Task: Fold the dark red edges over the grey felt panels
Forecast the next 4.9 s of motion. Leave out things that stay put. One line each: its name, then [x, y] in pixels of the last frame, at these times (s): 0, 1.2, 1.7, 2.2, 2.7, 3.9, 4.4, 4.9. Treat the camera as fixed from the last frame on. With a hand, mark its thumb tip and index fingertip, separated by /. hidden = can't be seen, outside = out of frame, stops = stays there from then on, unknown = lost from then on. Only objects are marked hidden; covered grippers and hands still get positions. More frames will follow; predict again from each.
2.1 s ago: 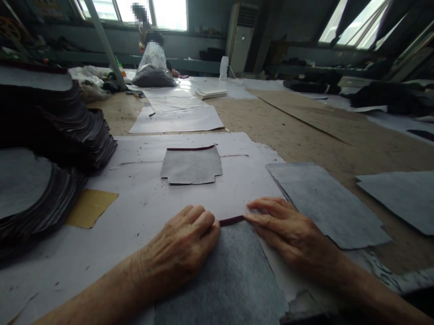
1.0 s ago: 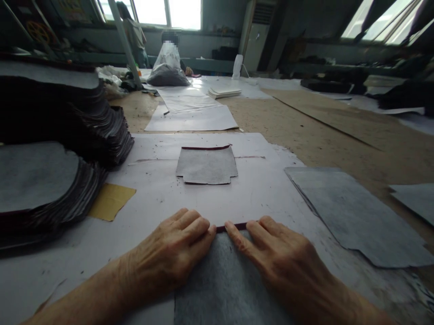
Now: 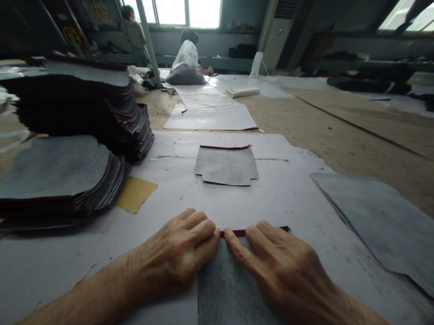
grey felt panel with dark red edge: [245, 287] [249, 273] [244, 270] [246, 276] [237, 265] [219, 171] [232, 171] [240, 169]
grey felt panel with dark red edge: [383, 226] [383, 226] [383, 226] [383, 226] [383, 226] [383, 226] [383, 226] [394, 229]
left hand: [211, 247]/[224, 242] [221, 271]/[234, 250] [221, 265]/[231, 243] [222, 269]/[231, 249] [222, 260]/[229, 220] unknown
right hand: [247, 246]/[227, 233] [253, 246]/[230, 218] [246, 244]/[225, 215] [247, 242]/[221, 219] [269, 255]/[263, 254] [247, 148]/[250, 146] [244, 155]/[246, 153] [381, 272]/[382, 248]

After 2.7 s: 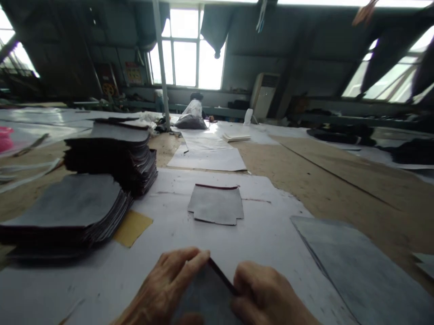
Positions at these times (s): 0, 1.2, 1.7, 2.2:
grey felt panel with dark red edge: [214, 302] [210, 207] [223, 208] [226, 208]
grey felt panel with dark red edge: [359, 271] [359, 271] [359, 271] [366, 278]
right hand: [248, 298]/[242, 295] [235, 188]/[238, 186] [233, 194]/[236, 191] [353, 324]/[347, 295]

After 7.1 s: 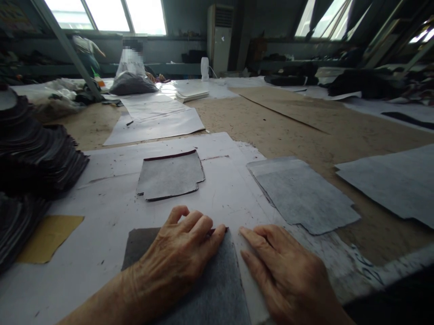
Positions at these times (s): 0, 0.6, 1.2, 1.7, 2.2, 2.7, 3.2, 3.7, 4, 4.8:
grey felt panel with dark red edge: [186, 284] [185, 289] [194, 288] [199, 282] [204, 277] [172, 306] [168, 303] [156, 286] [156, 285] [153, 271]
left hand: [211, 244]/[226, 229] [192, 233]/[212, 229] [181, 242]/[203, 239] unknown
right hand: [252, 248]/[239, 232] [249, 252]/[226, 233] [239, 259]/[224, 251] unknown

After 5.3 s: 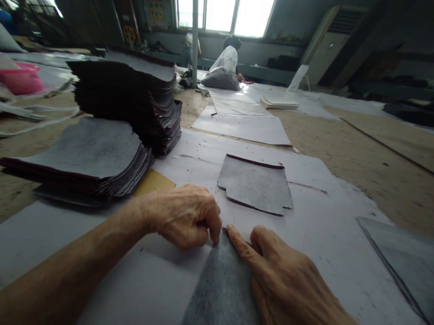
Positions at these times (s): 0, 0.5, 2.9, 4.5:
grey felt panel with dark red edge: [243, 293] [243, 292] [254, 254] [269, 188]
left hand: [197, 232]/[220, 250] [197, 231]/[218, 249] [255, 213]/[239, 214] [253, 191]/[250, 175]
right hand: [262, 265]/[231, 224] [262, 266]/[231, 223] [302, 249]/[299, 253] outside

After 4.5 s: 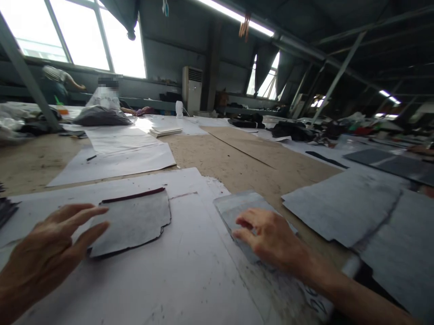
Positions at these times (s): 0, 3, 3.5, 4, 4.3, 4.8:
grey felt panel with dark red edge: [250, 217] outside outside outside outside outside
left hand: [114, 234]/[115, 216] [149, 322]/[132, 308] outside/[127, 302] [157, 285]/[170, 271] [160, 279]/[176, 266] [162, 284]/[179, 268]

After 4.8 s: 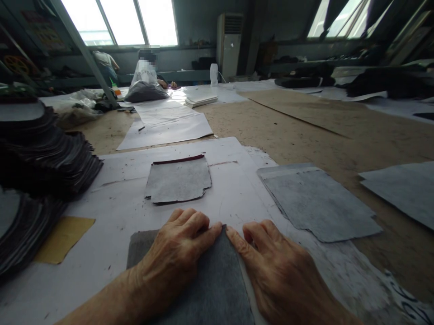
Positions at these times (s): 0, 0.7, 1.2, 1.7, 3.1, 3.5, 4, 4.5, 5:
grey felt panel with dark red edge: [191, 284] [188, 284] [186, 288] [180, 295] [161, 296] [162, 287] [154, 286] [157, 278] [154, 276]
left hand: [209, 237]/[224, 227] [214, 243]/[225, 231] [198, 234]/[216, 230] [172, 237]/[196, 235] [145, 242]/[168, 240] [146, 247]/[166, 243] [125, 246]/[144, 249] [114, 240]/[136, 242] [106, 274]/[121, 276]
right hand: [253, 252]/[228, 231] [251, 242]/[231, 225] [257, 255]/[225, 229] [242, 254]/[218, 238] [204, 247]/[185, 233] [172, 249]/[166, 244] [168, 248]/[156, 236] [158, 247]/[149, 246] [161, 243]/[135, 234]

